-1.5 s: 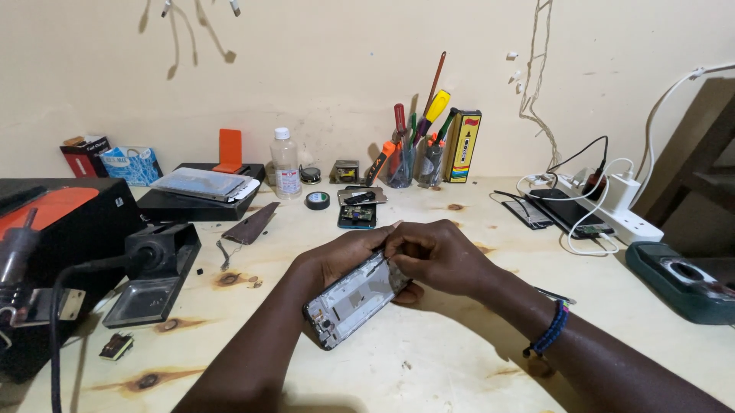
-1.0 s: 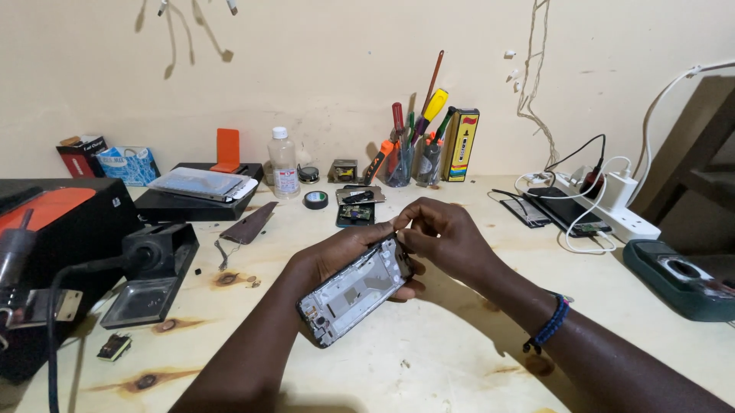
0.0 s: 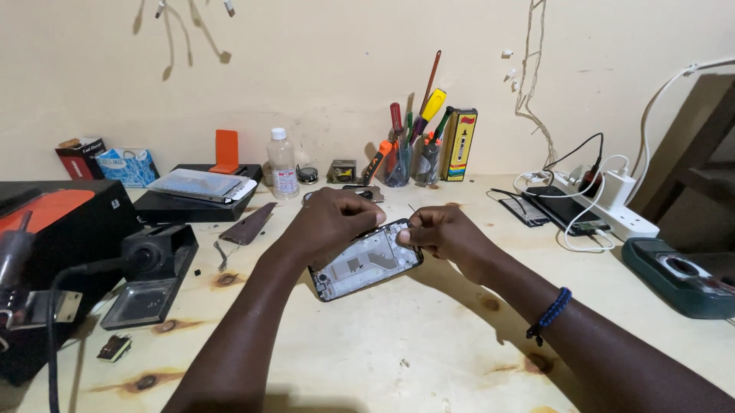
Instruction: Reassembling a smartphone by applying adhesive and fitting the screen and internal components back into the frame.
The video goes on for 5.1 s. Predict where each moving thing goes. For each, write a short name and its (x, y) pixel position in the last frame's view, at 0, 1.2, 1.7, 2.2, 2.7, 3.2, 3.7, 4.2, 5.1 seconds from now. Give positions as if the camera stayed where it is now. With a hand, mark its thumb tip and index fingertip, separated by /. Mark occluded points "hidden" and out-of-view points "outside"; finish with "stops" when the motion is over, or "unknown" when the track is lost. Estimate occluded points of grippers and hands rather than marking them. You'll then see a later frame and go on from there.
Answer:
smartphone frame with silver inner plate: (365, 262) (372, 242) (368, 248) (364, 247) (370, 247) (373, 243) (370, 251) (375, 269) (371, 271)
clear plastic bottle with white cap: (283, 164) (283, 164) (283, 164) (283, 164) (283, 164) (304, 132) (423, 200) (430, 207) (423, 210)
thin metal needle: (412, 210) (416, 206) (416, 208) (422, 246) (428, 281) stops
left hand: (381, 213)/(386, 205) (387, 225)/(387, 219) (380, 234)/(384, 224) (373, 240)/(375, 218) (366, 236)/(374, 221) (372, 234)/(375, 218) (377, 241)/(383, 227) (377, 251)/(388, 242) (371, 254)/(383, 237)
right hand: (402, 236)/(412, 238) (402, 228)/(411, 233) (409, 227)/(408, 231) (421, 264)/(427, 264) (298, 166)/(308, 143) (291, 135)/(308, 107) (431, 220)/(414, 176) (434, 225)/(399, 203) (425, 229)/(392, 214)

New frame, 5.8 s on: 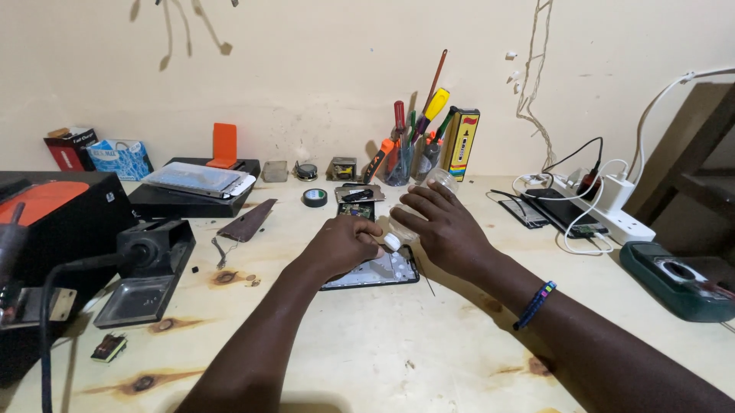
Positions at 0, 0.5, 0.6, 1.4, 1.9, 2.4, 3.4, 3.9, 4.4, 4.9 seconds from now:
smartphone frame with silver inner plate: (372, 270) (372, 269) (372, 270) (372, 269) (372, 269) (373, 269) (380, 266) (374, 258) (380, 257) (383, 258)
clear plastic bottle with white cap: (423, 209) (422, 207) (423, 207) (421, 202) (421, 203) (423, 204) (279, 167) stops
left hand: (373, 251)/(382, 233) (373, 252)/(382, 234) (374, 250)/(383, 233) (372, 252)/(382, 233) (373, 252)/(382, 233) (374, 250)/(385, 237) (387, 246)/(384, 237) (378, 241)/(383, 225) (385, 234)/(394, 224) (386, 236)/(396, 228)
right hand: (421, 227)/(390, 212) (419, 224)/(390, 210) (419, 224)/(390, 210) (419, 219)/(387, 205) (420, 222)/(390, 207) (415, 224)/(416, 180) (320, 173)/(321, 156) (435, 275)/(435, 271) (431, 275)/(436, 270) (441, 272)/(438, 267)

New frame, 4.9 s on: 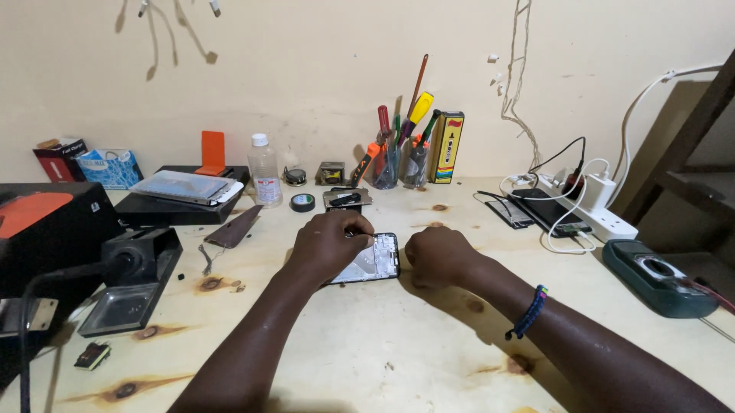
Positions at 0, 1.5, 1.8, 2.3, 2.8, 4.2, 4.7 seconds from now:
smartphone frame with silver inner plate: (362, 259) (375, 262) (375, 262) (375, 262) (376, 262) (377, 262) (365, 253)
left hand: (364, 238)/(375, 229) (384, 247)/(388, 242) (384, 246)/(387, 242) (384, 247)/(386, 244) (384, 246)/(387, 244) (385, 251)/(389, 246) (364, 239)/(368, 231)
right hand: (422, 272)/(420, 267) (407, 233)/(399, 224) (408, 232)/(401, 227) (407, 234)/(403, 230) (405, 233)/(399, 228) (406, 232)/(397, 226) (418, 238)/(411, 221)

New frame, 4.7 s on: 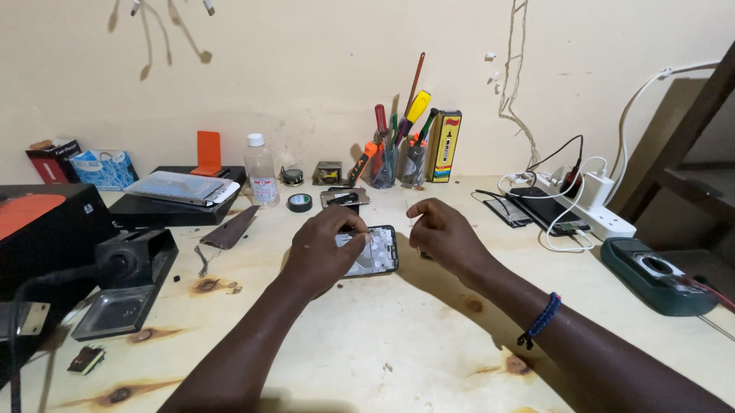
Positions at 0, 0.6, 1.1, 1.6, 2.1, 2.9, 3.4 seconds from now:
smartphone frame with silver inner plate: (361, 252) (341, 265) (350, 246) (368, 232) (405, 212) (383, 210) (383, 210)
small flat black phone part: hidden hidden hidden hidden (443, 255) (439, 257) (407, 202)
left hand: (360, 238)/(364, 230) (340, 239)/(341, 237) (333, 219)/(333, 215) (344, 212)/(342, 213) (318, 213)/(314, 212) (309, 209)/(305, 208) (327, 218)/(323, 219)
right hand: (415, 237)/(407, 220) (415, 253)/(409, 244) (387, 233)/(392, 244) (385, 226)/(388, 218) (420, 206)/(419, 200) (435, 267)/(437, 250) (399, 215)/(402, 196)

